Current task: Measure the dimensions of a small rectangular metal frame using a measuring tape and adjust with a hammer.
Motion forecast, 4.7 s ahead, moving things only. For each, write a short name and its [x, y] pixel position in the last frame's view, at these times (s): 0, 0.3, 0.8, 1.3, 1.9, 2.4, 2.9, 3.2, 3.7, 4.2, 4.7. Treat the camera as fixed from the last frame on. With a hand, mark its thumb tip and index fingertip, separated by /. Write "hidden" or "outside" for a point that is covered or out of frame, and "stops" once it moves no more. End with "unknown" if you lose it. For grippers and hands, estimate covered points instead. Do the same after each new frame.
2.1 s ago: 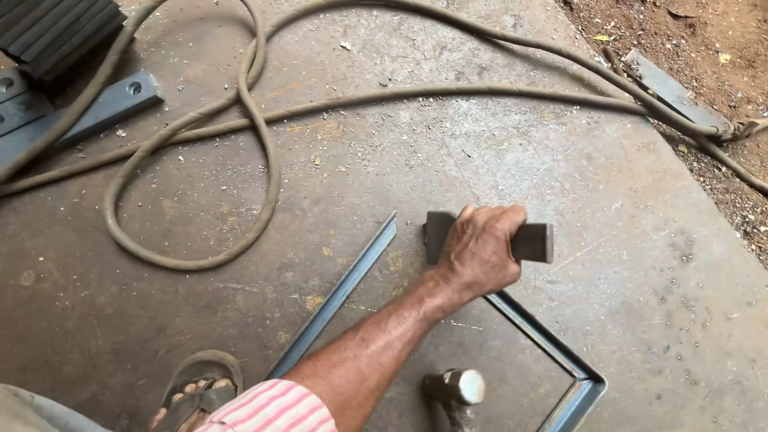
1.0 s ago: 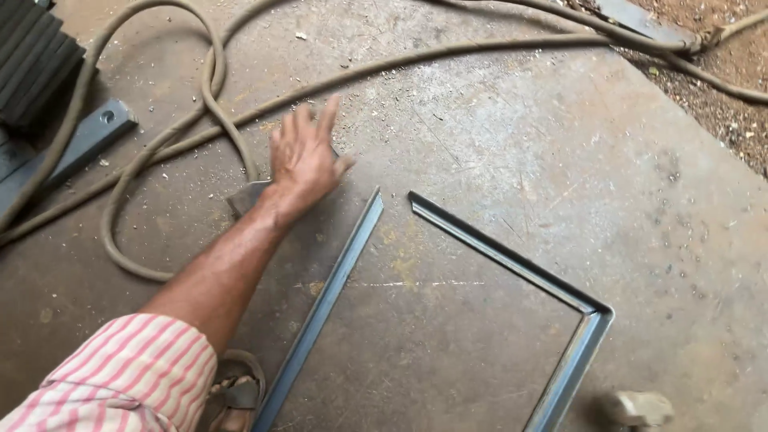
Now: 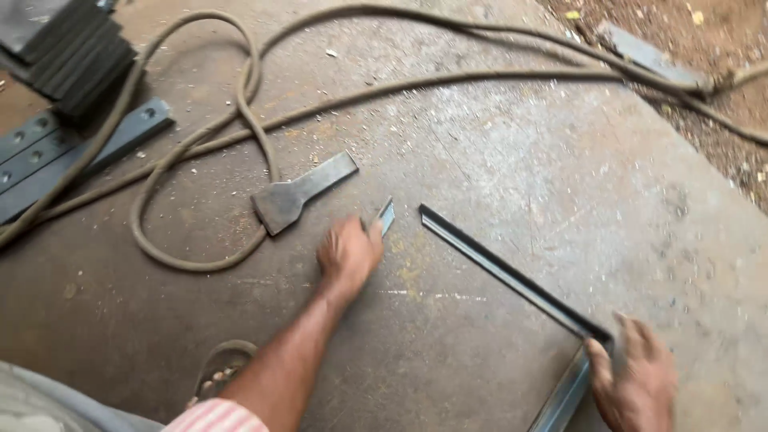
rectangular metal frame: [510, 276] [493, 266] [495, 259] [478, 273] [467, 276] [451, 273] [445, 269] [449, 263] [471, 260] [463, 262] [439, 242]
left hand: [380, 227]/[359, 228] [389, 252]/[364, 241] [409, 257]/[383, 244] [398, 222]/[413, 209] [403, 220]/[412, 214] [407, 226]/[418, 216] [408, 229]/[417, 221] [417, 235]/[410, 224] [430, 226]/[417, 225] [431, 225]/[422, 219] [423, 219]/[419, 216]
right hand: [597, 346]/[626, 322] [548, 301]/[552, 298] [549, 305]/[555, 298] [550, 306]/[553, 301] [553, 308]/[556, 304] [552, 309]/[556, 307] [551, 310]/[556, 307] [547, 310]/[552, 306] [625, 385]/[636, 375] [580, 394]/[615, 370] [572, 403]/[600, 374]

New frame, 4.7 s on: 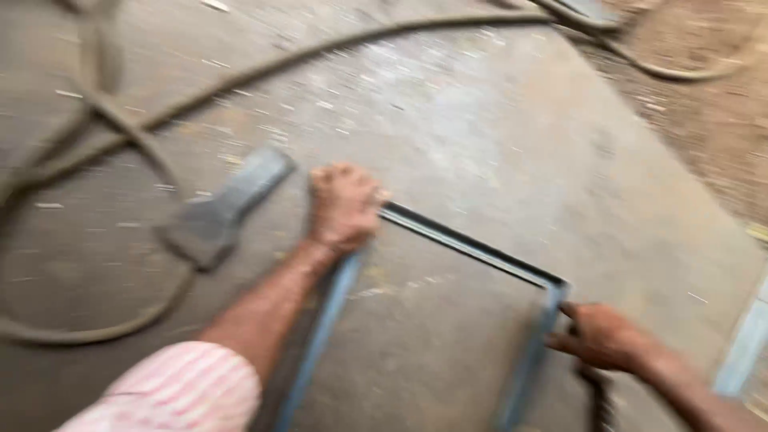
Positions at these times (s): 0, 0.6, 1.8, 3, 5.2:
left hand: [385, 198]/[376, 193] [364, 199]/[358, 192] [359, 213]/[364, 188] [398, 226]/[392, 193] [483, 296]/[488, 248]
right hand: [543, 336]/[555, 302] [401, 213]/[403, 211] [392, 232]/[403, 209] [415, 224]/[412, 198] [699, 375]/[741, 389]

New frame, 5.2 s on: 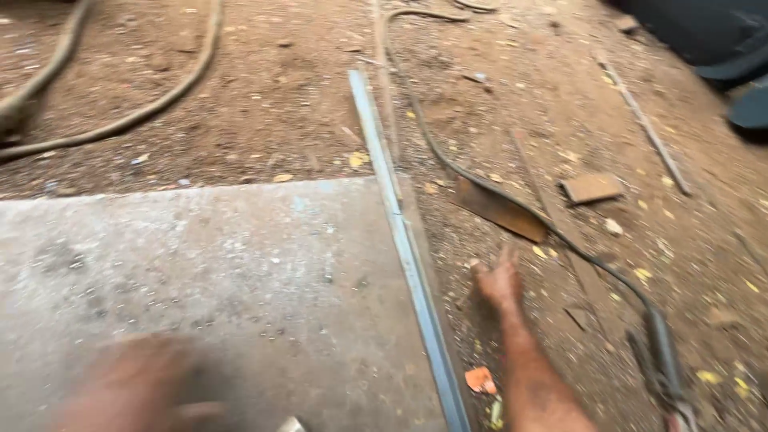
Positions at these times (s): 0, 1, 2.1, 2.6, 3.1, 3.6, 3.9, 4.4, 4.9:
welding electrode holder with cable: [666, 366] hidden [545, 371] [432, 352] [254, 323] [551, 428] outside hidden hidden
left hand: [195, 414]/[185, 355] [358, 379]/[346, 366] unknown
right hand: [476, 262]/[509, 242] [497, 263]/[508, 262] [490, 330]/[516, 330] [235, 316]/[241, 294] [283, 386]/[307, 338] outside outside outside outside

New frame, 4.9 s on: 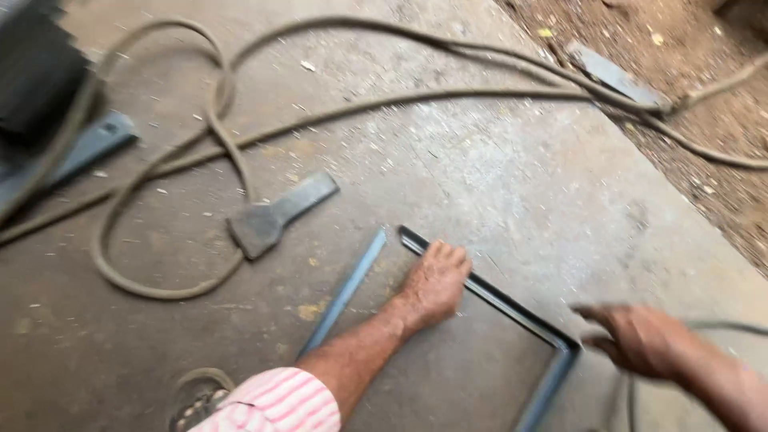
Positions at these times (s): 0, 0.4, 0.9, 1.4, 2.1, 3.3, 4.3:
rectangular metal frame: [486, 290] [472, 284] [463, 289] [446, 275] [455, 280] [435, 277] [466, 278]
left hand: [450, 280]/[457, 272] [446, 287]/[462, 248] [365, 254]/[357, 252] [374, 251]/[366, 252] [383, 240]/[384, 225] [379, 266]/[371, 211] [416, 256]/[440, 247]
right hand: [577, 337]/[566, 304] [474, 279]/[474, 275] [474, 287]/[478, 290] [470, 296]/[469, 282] [452, 300]/[465, 278] [461, 275]/[471, 281] [476, 284]/[482, 282]

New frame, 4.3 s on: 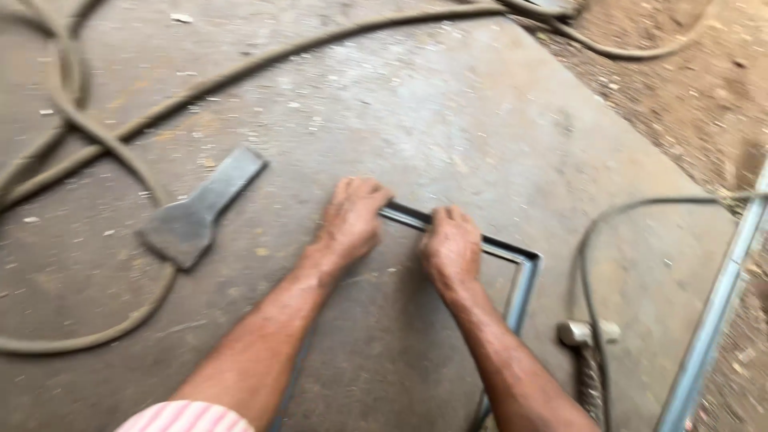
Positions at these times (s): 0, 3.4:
rectangular metal frame: [426, 222] [248, 280]
left hand: [370, 212]/[391, 197] outside
right hand: [435, 225]/[439, 222] [244, 231]/[241, 192]

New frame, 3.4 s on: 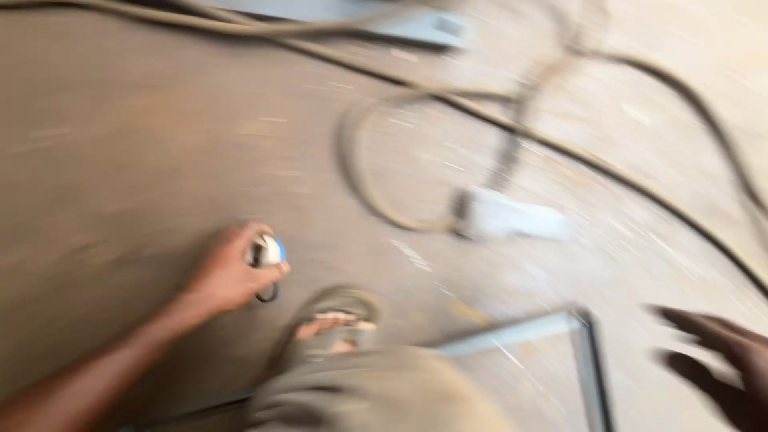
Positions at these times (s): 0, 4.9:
left hand: [288, 271]/[274, 234] outside

